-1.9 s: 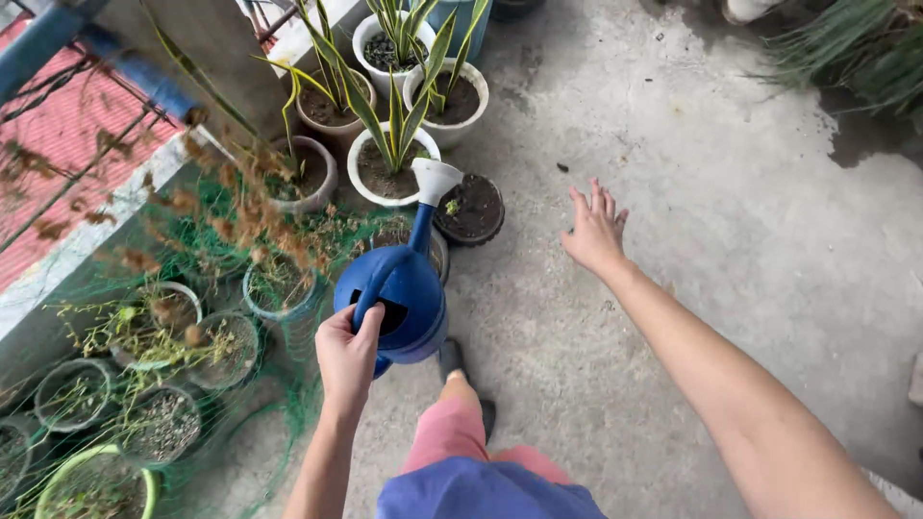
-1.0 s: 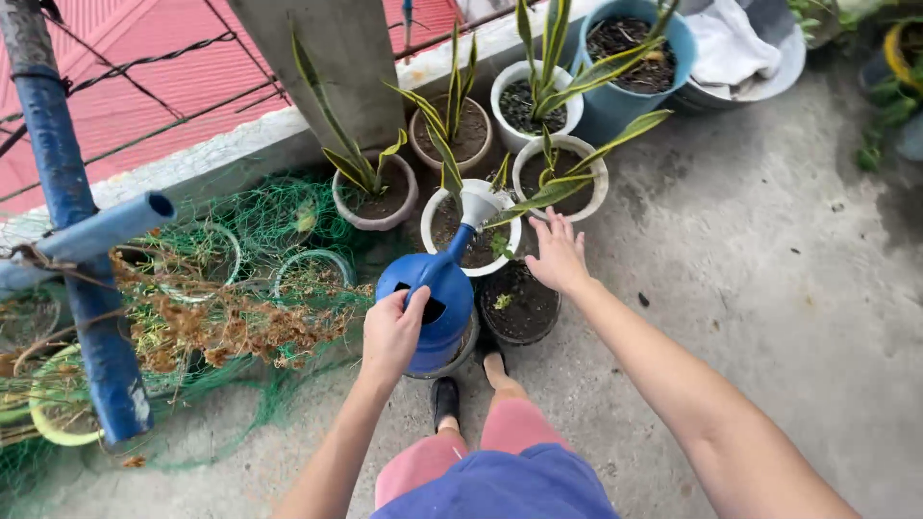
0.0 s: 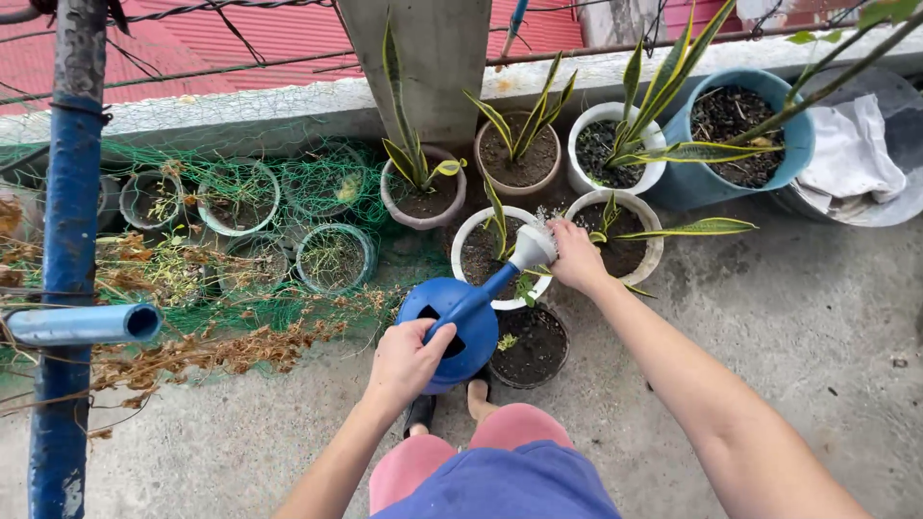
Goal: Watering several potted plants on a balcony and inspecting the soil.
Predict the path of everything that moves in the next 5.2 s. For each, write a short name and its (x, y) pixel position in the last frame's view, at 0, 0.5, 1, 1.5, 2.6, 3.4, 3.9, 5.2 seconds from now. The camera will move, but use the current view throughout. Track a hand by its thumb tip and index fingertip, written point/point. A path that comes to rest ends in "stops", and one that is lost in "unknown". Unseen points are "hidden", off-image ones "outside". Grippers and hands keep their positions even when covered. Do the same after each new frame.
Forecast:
blue watering can with white rose: (453, 320) (421, 275) (430, 215) (426, 194) (468, 87) (401, 213) (418, 214) (355, 282)
left hand: (450, 324)/(442, 343) (416, 253)/(416, 282) (411, 188)/(413, 216) (424, 166)/(415, 199) (470, 62)/(454, 99) (413, 216)/(407, 240) (430, 216)/(424, 238) (367, 259)/(367, 293)
right hand: (552, 260)/(552, 222) (549, 212)/(553, 184) (572, 217)/(580, 187) (579, 194)/(589, 165) (573, 197)/(588, 172) (524, 184)/(522, 164) (506, 131)/(500, 115) (448, 174)/(436, 156)

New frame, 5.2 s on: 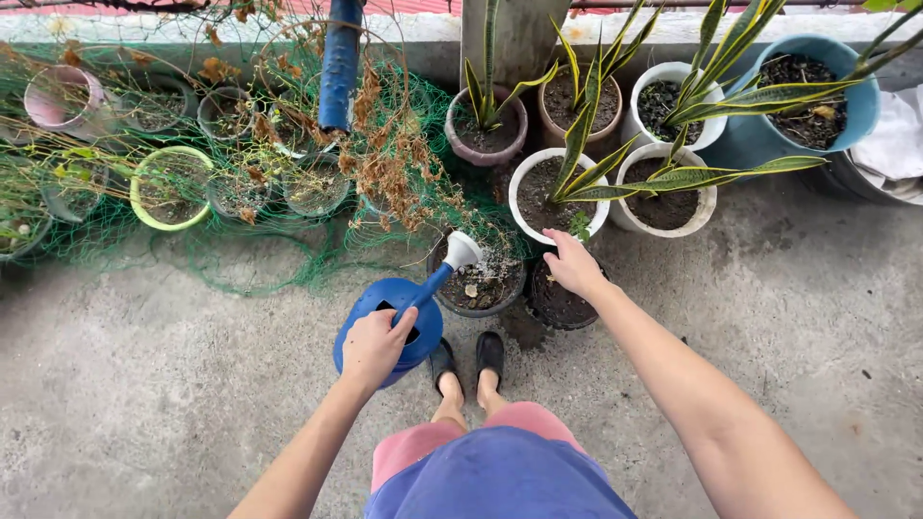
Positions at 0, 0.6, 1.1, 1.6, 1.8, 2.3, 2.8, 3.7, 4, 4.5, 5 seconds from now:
blue watering can with white rose: (395, 323) (437, 290) (453, 258) (427, 205) (410, 165) (508, 99) (565, 69) (591, 66) (567, 59) (457, 97) (454, 78)
left hand: (418, 310)/(400, 337) (437, 279)/(419, 302) (450, 261)/(440, 274) (429, 204)/(423, 221) (414, 162)/(409, 178) (518, 72)/(499, 96) (605, 30)/(576, 55) outside (603, 7)/(588, 26) (479, 58)/(463, 81) (461, 44)/(444, 70)
right hand: (546, 257)/(546, 232) (574, 240)/(577, 219) (596, 201)/(588, 200) (608, 128)/(610, 92) (659, 112)/(670, 77) (664, 130)/(669, 117) (703, 128)/(714, 114) (696, 75)/(720, 54) (703, 77)/(707, 66) (702, 48)/(716, 38) (682, 60)/(697, 56)

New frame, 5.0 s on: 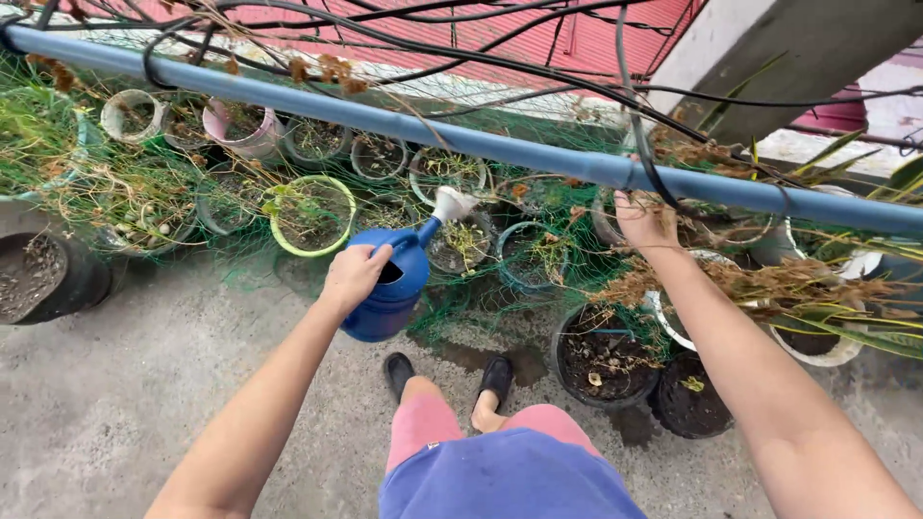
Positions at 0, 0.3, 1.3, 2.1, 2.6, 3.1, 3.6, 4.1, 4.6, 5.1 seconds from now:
blue watering can with white rose: (389, 280) (383, 308) (397, 280) (378, 301) (376, 294) (374, 239) (365, 294) (376, 292) (394, 301) (404, 285)
left hand: (388, 248)/(377, 270) (386, 255)/(376, 276) (397, 246)/(387, 268) (390, 282)/(377, 301) (393, 241)/(381, 258) (371, 174)/(363, 194) (358, 258)/(351, 282) (393, 268)/(376, 284) (419, 260)/(401, 274) (412, 256)/(393, 269)
right hand: (620, 192)/(632, 180) (610, 216)/(635, 190) (588, 284)/(621, 266) (531, 206)/(548, 156) (540, 202)/(552, 155) (529, 183)/(549, 142) (518, 232)/(543, 225) (601, 309)/(615, 309) (553, 287)/(585, 250) (536, 238)/(578, 205)

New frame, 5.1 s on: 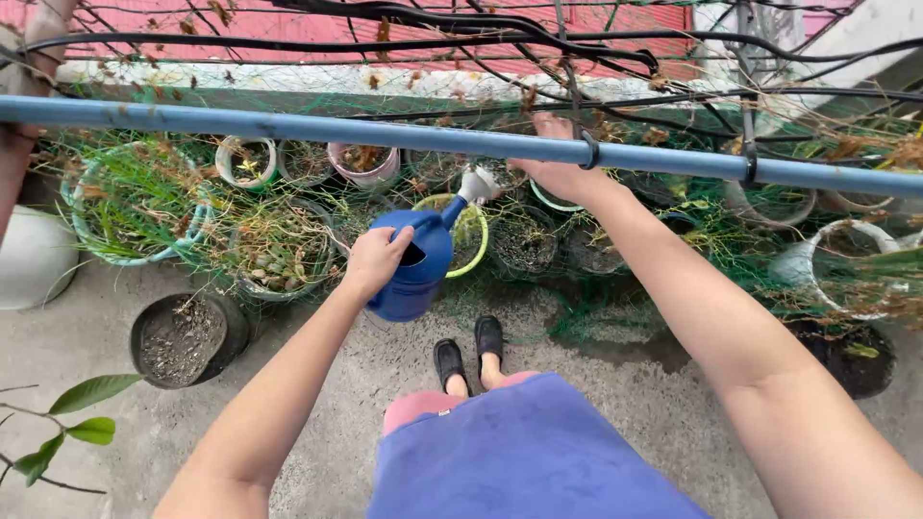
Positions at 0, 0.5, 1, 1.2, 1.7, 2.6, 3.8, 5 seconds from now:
blue watering can with white rose: (414, 261) (399, 217) (415, 215) (404, 259) (356, 394) (335, 364) (277, 297) (254, 337)
left hand: (411, 229)/(396, 251) (411, 161)/(397, 176) (401, 158)/(397, 175) (388, 232)/(389, 257) (329, 349)/(330, 375) (309, 322)/(316, 346) (264, 288)/(272, 307) (223, 290)/(232, 315)
right hand: (516, 162)/(539, 117) (543, 137)/(576, 122) (534, 118)/(570, 119) (513, 120)/(551, 118) (497, 140)/(510, 138) (424, 201)/(429, 163) (310, 99)/(297, 52) (414, 85)/(416, 61)

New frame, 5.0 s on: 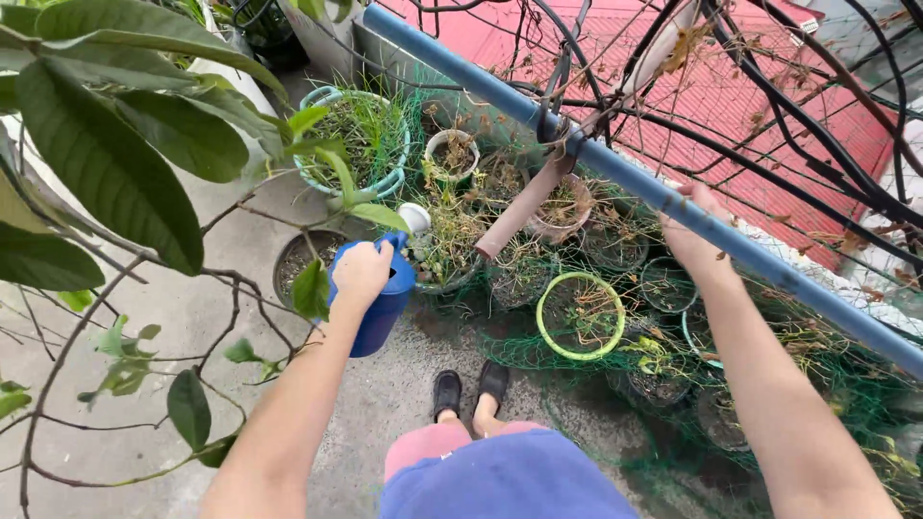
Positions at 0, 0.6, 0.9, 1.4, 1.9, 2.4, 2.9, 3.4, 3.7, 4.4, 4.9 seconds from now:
blue watering can with white rose: (375, 291) (379, 298) (371, 311) (415, 343) (413, 346) (376, 384) (275, 398) (217, 231) (211, 123) (210, 70) (179, 50)
left hand: (386, 242)/(374, 261) (365, 254)/(363, 270) (382, 310)/(382, 315) (421, 339)/(415, 344) (416, 332)/(415, 338) (376, 382)/(375, 388) (267, 381)/(277, 391) (176, 187)/(188, 212) (189, 52)/(183, 84) outside/(201, 11) outside/(174, 1)
right hand: (663, 206)/(684, 189) (595, 245)/(601, 232) (571, 271)/(576, 248) (520, 319)/(528, 296) (529, 310)/(536, 312) (434, 315)/(444, 323) (328, 292)/(319, 259) (340, 185)/(347, 151) (350, 128)/(366, 98) (327, 70)/(326, 50) (386, 83)/(392, 89)

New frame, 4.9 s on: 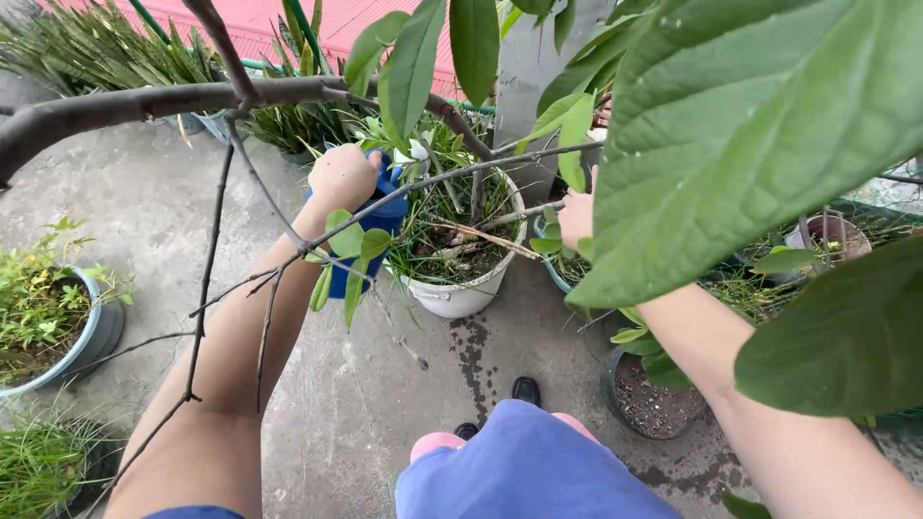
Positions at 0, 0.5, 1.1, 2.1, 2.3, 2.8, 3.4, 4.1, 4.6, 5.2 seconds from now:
blue watering can with white rose: (363, 223) (383, 239) (411, 236) (446, 355) (477, 345) (525, 294) (541, 286) (486, 323) (419, 445) outside
left hand: (381, 156)/(359, 173) (397, 165)/(372, 180) (411, 183)/(391, 201) (461, 317)/(451, 328) (498, 300)/(489, 299) (566, 258)/(546, 265) (580, 249)/(564, 261) (489, 329)/(482, 331) (411, 444)/(405, 440) outside
right hand: (570, 225)/(574, 228) (591, 220)/(591, 216) (613, 232)/(611, 220) (648, 327)/(604, 298) (635, 380)/(583, 366) (681, 382)/(680, 357) (685, 394)/(691, 359) (649, 395)/(645, 371) (578, 377)/(569, 362) (464, 434)/(450, 416)

